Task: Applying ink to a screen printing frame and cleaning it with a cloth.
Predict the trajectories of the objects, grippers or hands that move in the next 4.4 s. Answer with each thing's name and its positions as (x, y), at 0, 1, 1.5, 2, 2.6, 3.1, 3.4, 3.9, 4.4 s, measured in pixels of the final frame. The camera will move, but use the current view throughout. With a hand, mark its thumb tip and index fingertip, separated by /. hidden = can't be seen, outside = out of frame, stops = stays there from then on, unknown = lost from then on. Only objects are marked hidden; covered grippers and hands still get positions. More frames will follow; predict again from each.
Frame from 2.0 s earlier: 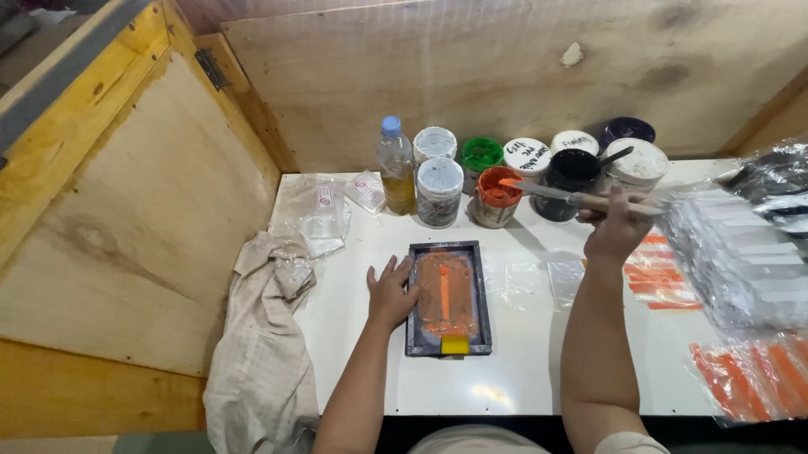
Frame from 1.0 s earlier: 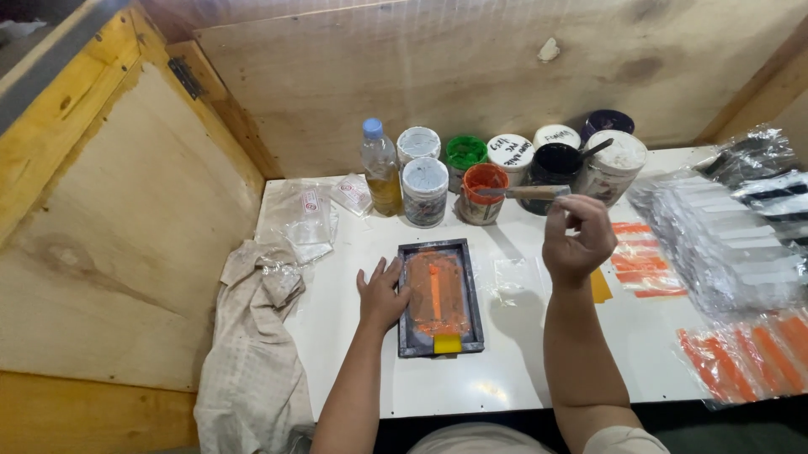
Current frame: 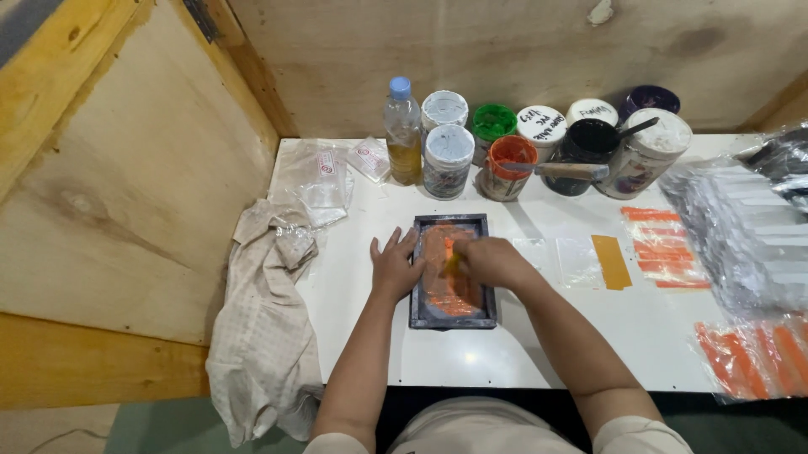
small yellow squeegee: (452, 261) (449, 234) (448, 232) (447, 239) (444, 269) (444, 279) (451, 241) (441, 273) (446, 287)
left hand: (419, 262)/(417, 234) (424, 268)/(418, 234) (420, 308)/(423, 242) (415, 309)/(422, 244) (400, 295)/(416, 242) (397, 295)/(412, 246) stops
right hand: (461, 268)/(458, 258) (458, 241)/(453, 240) (457, 236)/(455, 237) (455, 244)/(453, 242) (455, 281)/(451, 272) (453, 288)/(450, 287) (452, 238)/(450, 230) (449, 279)/(442, 271) (453, 293)/(446, 282)

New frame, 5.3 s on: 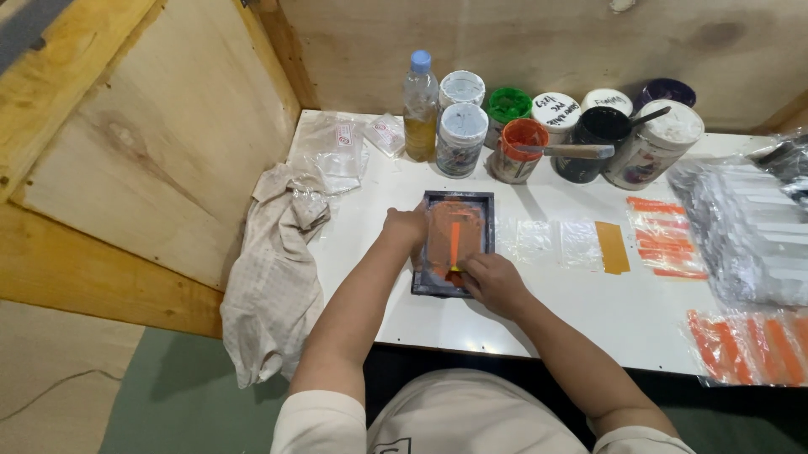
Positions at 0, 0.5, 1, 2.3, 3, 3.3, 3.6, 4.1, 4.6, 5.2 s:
small yellow squeegee: (456, 269) (452, 265) (452, 266) (471, 217) (459, 207) (455, 208) (455, 215) (453, 239) (449, 268) (458, 259)
right hand: (462, 275)/(460, 269) (459, 270)/(457, 262) (459, 272)/(457, 263) (475, 217)/(470, 207) (465, 211)/(460, 202) (459, 219)/(457, 207) (461, 221)/(456, 217) (461, 253)/(458, 239) (461, 274)/(453, 267) (461, 269)/(458, 255)

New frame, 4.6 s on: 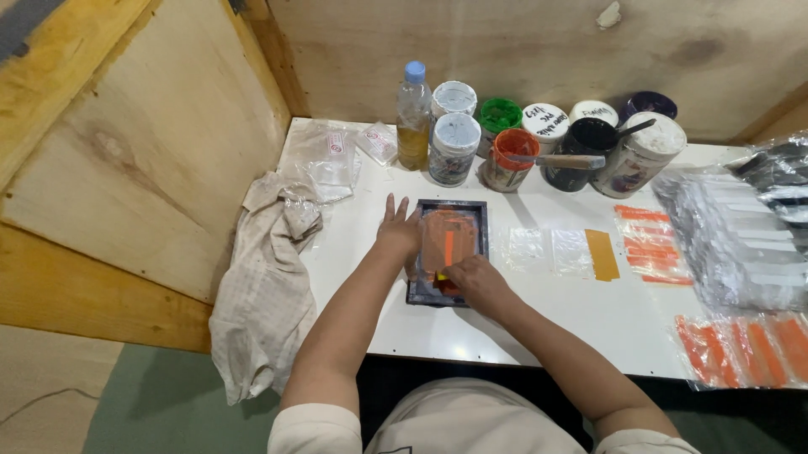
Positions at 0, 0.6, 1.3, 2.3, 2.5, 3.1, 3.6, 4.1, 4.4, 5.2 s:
small yellow squeegee: (442, 276) (451, 267) (448, 280) (454, 276) (453, 277) (453, 275) (453, 274) (451, 274) (452, 273) (459, 222)
left hand: (396, 268)/(421, 223) (409, 282)/(421, 225) (425, 251)/(429, 231) stops
right hand: (454, 282)/(445, 275) (454, 277)/(451, 263) (455, 285)/(446, 277) (462, 278)/(455, 271) (459, 280)/(453, 274) (459, 280)/(456, 276) (458, 281)/(452, 274) (459, 279)/(453, 272) (458, 278)/(453, 274) (462, 220)/(451, 207)

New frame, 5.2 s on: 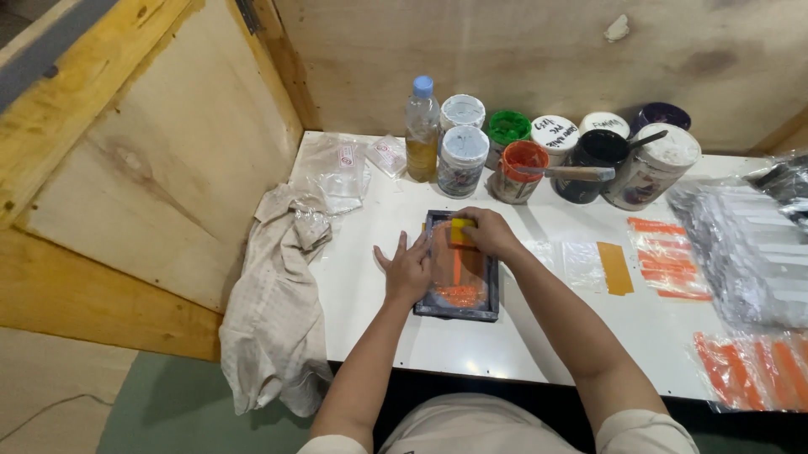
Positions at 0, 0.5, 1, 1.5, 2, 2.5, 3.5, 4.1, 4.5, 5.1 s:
small yellow squeegee: (462, 231) (462, 231) (457, 251) (463, 230) (457, 264) (462, 241) (460, 283) (452, 295) (457, 291) (467, 277)
right hand: (465, 229)/(454, 216) (467, 229)/(461, 214) (456, 248)/(448, 234) (470, 223)/(461, 212) (457, 258)/(446, 248) (465, 236)/(455, 225) (469, 288)/(458, 277) (462, 297)/(457, 294) (464, 299)/(457, 294) (471, 287)/(464, 277)

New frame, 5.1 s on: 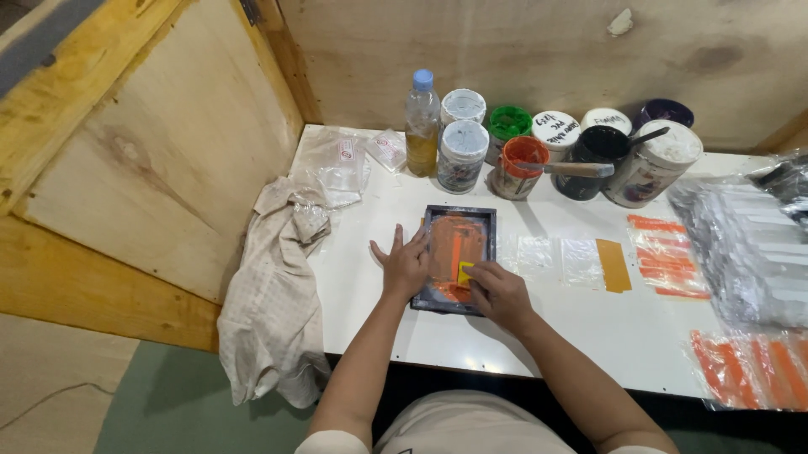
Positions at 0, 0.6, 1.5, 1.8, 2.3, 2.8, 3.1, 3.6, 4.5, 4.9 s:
small yellow squeegee: (466, 272) (468, 273) (470, 280) (467, 293) (464, 303) stops
stained beige cloth: (271, 290) (271, 290) (271, 290) (271, 290) (271, 290) (271, 290) (271, 290) (281, 287) (359, 296) (345, 299)
left hand: (421, 251)/(429, 235) (422, 252)/(429, 235) (422, 254)/(429, 235) (422, 255)/(429, 237) (421, 254)/(428, 236) (420, 247)/(420, 224) (345, 242)/(328, 218) (324, 292)/(322, 288) (426, 296)/(426, 295) (369, 288)/(362, 289)
right hand: (469, 282)/(463, 273) (481, 275)/(476, 259) (475, 294)/(478, 278) (478, 308)/(482, 302) (476, 329)/(476, 301) (471, 317)/(472, 281) (473, 285)/(476, 264) (454, 285)/(448, 270) (477, 307)/(482, 295) (430, 336)/(431, 311)

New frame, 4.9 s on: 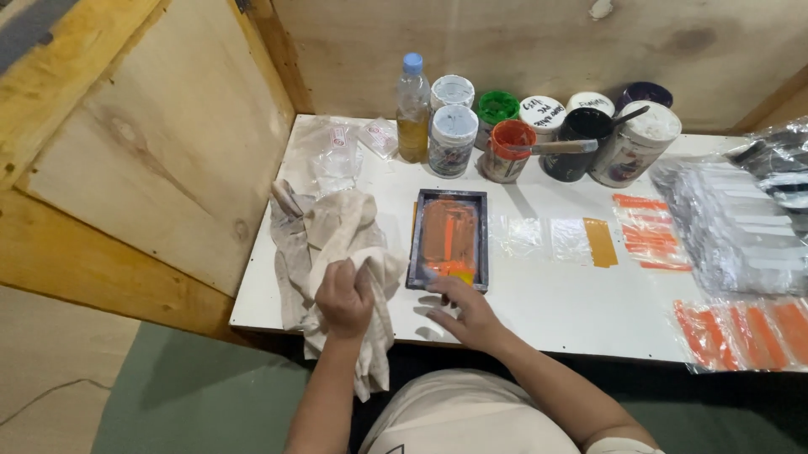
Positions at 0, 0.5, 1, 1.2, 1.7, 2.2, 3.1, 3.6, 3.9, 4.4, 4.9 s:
stained beige cloth: (341, 277) (359, 300) (398, 306) stops
left hand: (364, 267)/(358, 269) (392, 286)/(375, 259) (444, 307)/(435, 301) (451, 290)/(434, 290) (456, 288)/(439, 284) (453, 289)/(443, 280) (454, 282)/(449, 289) (454, 281)/(450, 288) (454, 281)/(448, 289) (455, 283)/(449, 289) (453, 279)/(452, 275)
right hand: (425, 312)/(425, 288) (422, 312)/(407, 307) (517, 287)/(516, 271) (489, 276)/(480, 258) (467, 292)/(469, 272) (466, 290)/(470, 282) (475, 286)/(471, 272) (494, 284)/(481, 273) (478, 288)/(468, 283) (472, 280)/(461, 272) (466, 289)/(455, 284)

